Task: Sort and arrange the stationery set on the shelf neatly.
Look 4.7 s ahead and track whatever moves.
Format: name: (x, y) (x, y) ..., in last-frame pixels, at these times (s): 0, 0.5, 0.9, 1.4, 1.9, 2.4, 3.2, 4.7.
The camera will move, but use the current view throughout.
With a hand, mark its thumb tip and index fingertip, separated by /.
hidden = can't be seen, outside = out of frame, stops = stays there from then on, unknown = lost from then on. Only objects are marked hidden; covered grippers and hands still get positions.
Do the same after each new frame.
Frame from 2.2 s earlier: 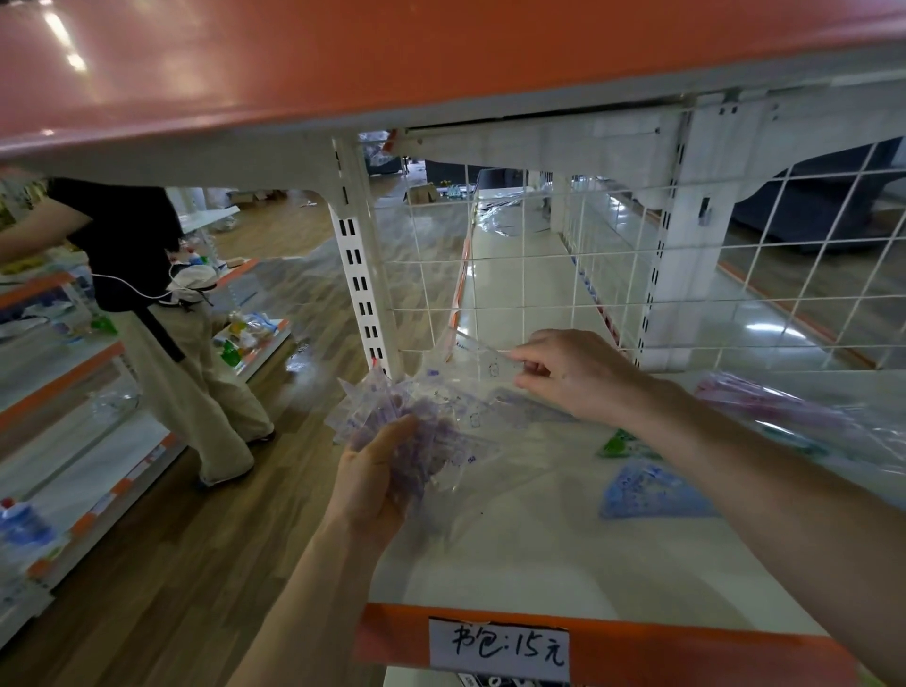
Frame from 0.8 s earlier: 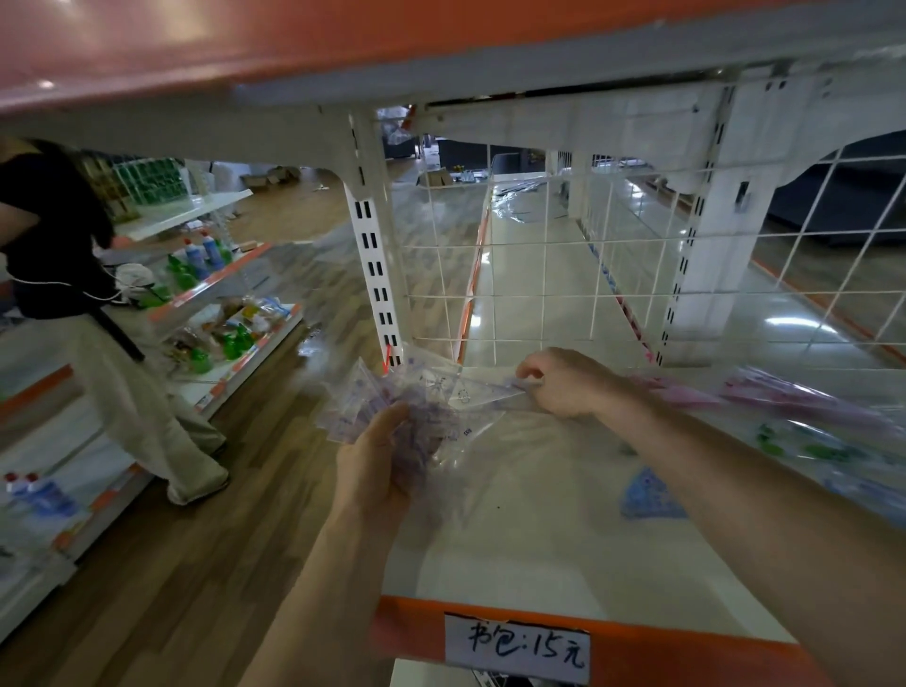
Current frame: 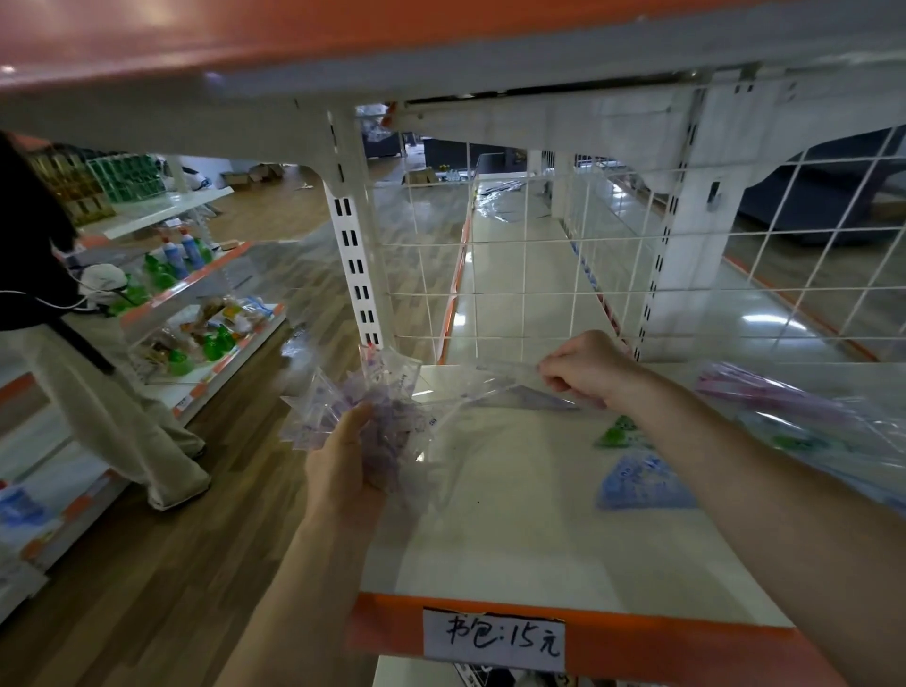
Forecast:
bunch of clear purple set squares: (361, 418) (370, 414) (372, 414) (371, 415) (382, 408) (365, 409) (304, 441) (372, 421)
clear set square in plastic sleeve: (510, 382) (491, 391) (495, 391) (484, 388) (501, 390) (519, 393) stops
wide clear set square: hidden hidden hidden hidden (445, 390) (497, 343) (451, 501) (455, 542)
left hand: (382, 408)/(384, 400) (392, 406)/(389, 390) (392, 406)/(396, 395) (396, 408)/(400, 396) (389, 399)/(402, 390) (388, 405)/(412, 400) (323, 430)/(325, 432) (392, 413)/(399, 409)
right hand: (551, 378)/(548, 383) (504, 397)/(507, 389) (500, 403)/(521, 379) (480, 394)/(483, 366) (464, 385)/(465, 403) (545, 345)/(543, 347) (486, 494)/(419, 488) (485, 571)/(498, 573)

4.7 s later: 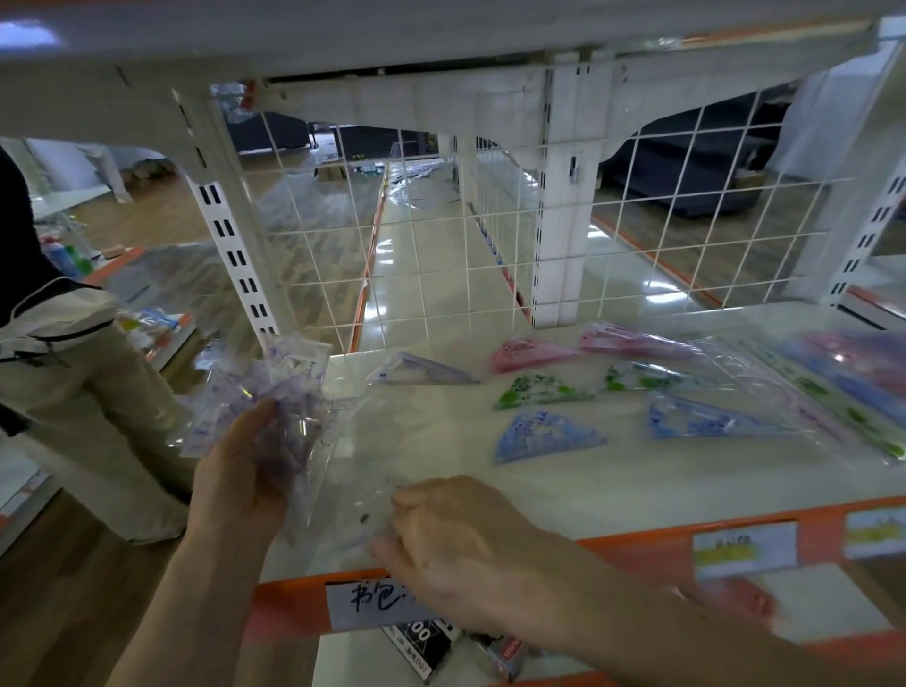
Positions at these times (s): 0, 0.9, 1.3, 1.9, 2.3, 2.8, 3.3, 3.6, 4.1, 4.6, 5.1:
bunch of clear purple set squares: (262, 414) (380, 398) (369, 390) (377, 384) (306, 367) (320, 376) (323, 375) (323, 372) (327, 370) (317, 366) (429, 334)
long clear purple set square: (422, 371) (422, 371) (422, 371) (422, 371) (422, 371) (422, 371) (422, 371) (420, 381) (402, 367) (406, 367) (566, 368)
wide clear set square: (365, 521) (569, 499) stops
clear set square in plastic sleeve: hidden hidden (400, 464) (407, 440) (400, 364) (406, 370) hidden hidden hidden hidden hidden
left hand: (285, 404)/(290, 399) (395, 376)/(399, 371) (377, 379)/(407, 368) (385, 387)/(401, 379) (328, 351)/(327, 358) (340, 355)/(353, 353) (338, 353)/(362, 344) (333, 359)/(346, 348) (334, 359)/(350, 345) (318, 358)/(329, 343) (453, 317)/(470, 285)
right hand: (383, 538)/(399, 539) (606, 481)/(575, 472) (393, 499)/(413, 494) (391, 460)/(398, 430) (415, 354)/(434, 346) (397, 375)/(417, 365) (384, 380)/(406, 364) (383, 390)/(405, 375) (397, 360)/(408, 357) (380, 349)/(384, 347) (577, 349)/(563, 355)

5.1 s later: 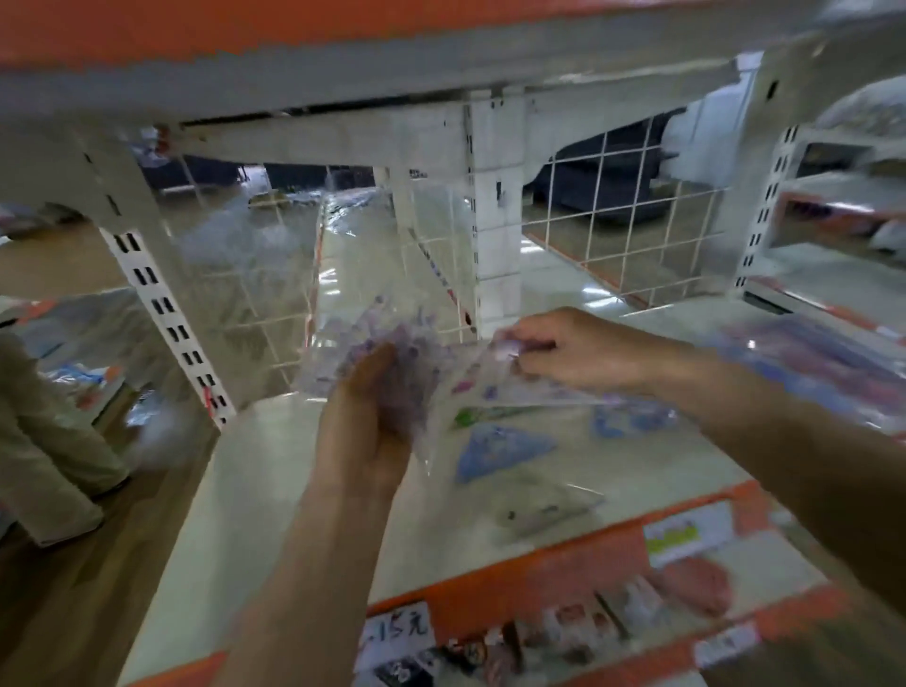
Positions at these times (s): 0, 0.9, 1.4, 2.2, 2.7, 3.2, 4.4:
bunch of clear purple set squares: (379, 365) (518, 384) (490, 400) (402, 439) (370, 458) (478, 413) (599, 379)
long clear purple set square: (517, 382) (654, 475) stops
clear purple set square: hidden hidden (579, 435) (569, 373) (561, 498) (574, 501) (574, 501)
left hand: (402, 346)/(416, 313) (524, 368)/(532, 358) (499, 386)/(504, 375) (412, 425)/(413, 412) (390, 438)/(386, 424) (501, 409)/(494, 391) (632, 367)/(609, 353)
right hand: (525, 362)/(513, 370) (673, 469)/(638, 467) (591, 451)/(597, 467) (595, 381)/(601, 386) (589, 476)/(599, 495) (578, 356)/(574, 362) (692, 325)/(699, 307)

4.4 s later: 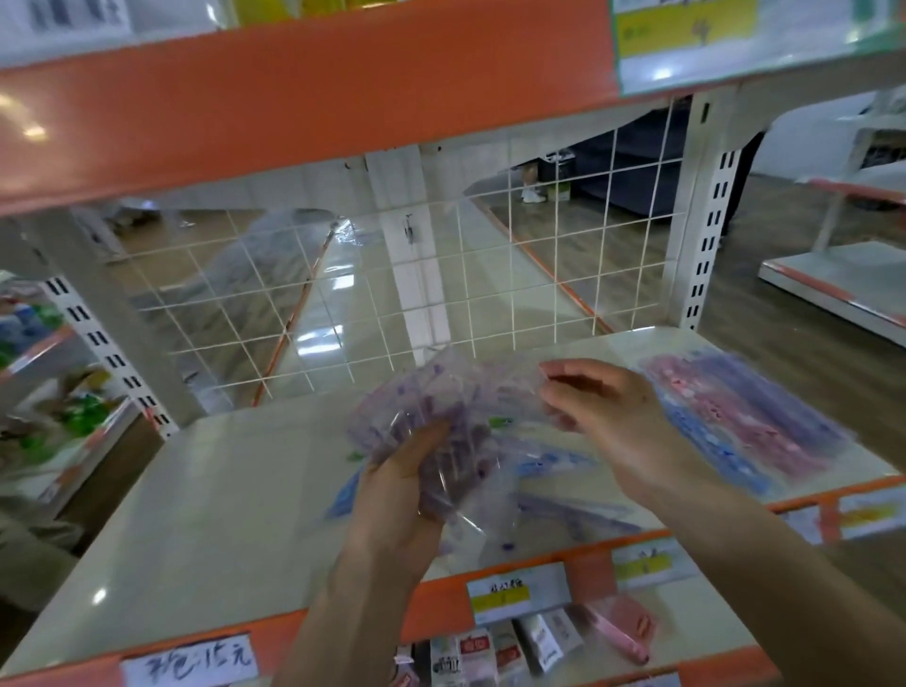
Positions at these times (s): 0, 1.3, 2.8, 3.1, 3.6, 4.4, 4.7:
bunch of clear purple set squares: (432, 432) (309, 466) (312, 481) (231, 500) (250, 493) (322, 480) (338, 476)
clear purple set square: (512, 390) (415, 398) (373, 457) (394, 466) (404, 545) stops
long clear purple set square: hidden hidden hidden hidden hidden (374, 408) (457, 397)
left hand: (452, 426)/(461, 402) (329, 441)/(334, 419) (329, 461)/(341, 440) (251, 470)/(260, 456) (270, 466)/(273, 450) (327, 466)/(345, 434) (363, 451)/(370, 450)
right hand: (534, 381)/(534, 365) (459, 388)/(443, 384) (362, 485)/(357, 444) (421, 457)/(401, 447) (398, 508)/(383, 486) (421, 420)/(408, 414) (476, 355)/(480, 362)

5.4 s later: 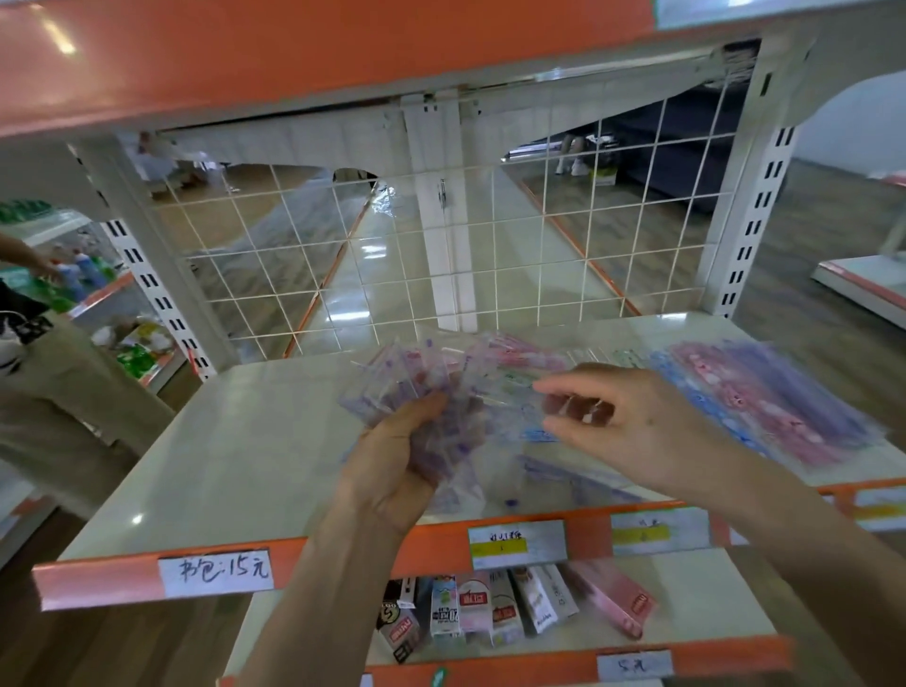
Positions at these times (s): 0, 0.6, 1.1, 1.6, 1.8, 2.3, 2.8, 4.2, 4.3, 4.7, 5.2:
bunch of clear purple set squares: (422, 408) (385, 432) (387, 418) (383, 421) (377, 415) (392, 411) (364, 421) (377, 408) (373, 407) (326, 399) (245, 405)
long clear purple set square: (512, 397) (559, 463) (539, 477) (537, 469) (539, 471) (535, 471) (535, 471) hidden hidden hidden hidden
long clear purple set square: hidden hidden hidden hidden hidden (440, 361) (463, 372) (542, 450) (544, 461) (535, 475) (535, 475)
clear purple set square: hidden hidden hidden hidden hidden hidden hidden hidden hidden (365, 398) (330, 360)
left hand: (455, 397)/(462, 378) (410, 403)/(414, 405) (422, 406)/(426, 393) (417, 401)/(412, 403) (408, 398)/(405, 396) (420, 417)/(440, 393) (404, 412)/(401, 402) (391, 386)/(406, 392) (396, 385)/(403, 388) (343, 383)/(357, 369) (273, 387)/(267, 376)
right hand: (544, 417)/(526, 390) (590, 475)/(587, 452) (569, 490)/(553, 449) (577, 487)/(555, 457) (574, 487)/(554, 456) (453, 367)/(444, 376) (486, 320)/(468, 324) (586, 472)/(585, 458) (576, 462)/(571, 436) (392, 386)/(377, 389) (377, 362)/(355, 368)

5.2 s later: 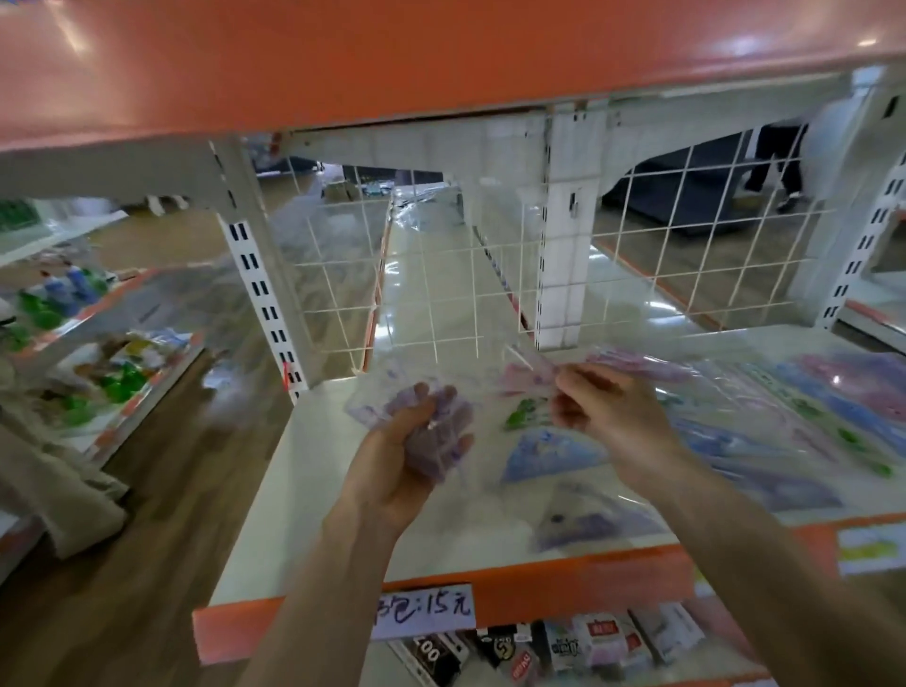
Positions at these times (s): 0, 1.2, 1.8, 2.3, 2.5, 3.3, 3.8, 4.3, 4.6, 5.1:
bunch of clear purple set squares: (418, 421) (519, 408) (445, 424) (489, 396) (490, 387) (485, 409) (504, 403) (504, 398) (513, 391) (489, 423)
clear purple set square: (531, 371) (578, 384) (596, 500) (596, 514) stops
clear purple set square: hidden hidden hidden hidden (530, 410) (559, 344) (558, 378) (564, 351) (550, 381) (575, 419)
left hand: (445, 401)/(441, 390) (547, 408)/(547, 400) (473, 404)/(477, 408) (509, 377)/(529, 379) (513, 375)/(532, 359) (507, 407)/(506, 384) (528, 399)/(534, 364) (529, 386)/(525, 372) (549, 384)/(551, 374) (515, 411)/(518, 398)
right hand: (555, 374)/(546, 380) (579, 391)/(544, 355) (621, 494)/(609, 476) (558, 428)/(574, 447) (536, 420)/(561, 446) (613, 333)/(609, 340) (610, 366)/(602, 366) (570, 381)/(572, 401) (548, 399)/(559, 421) (590, 438)/(605, 428)

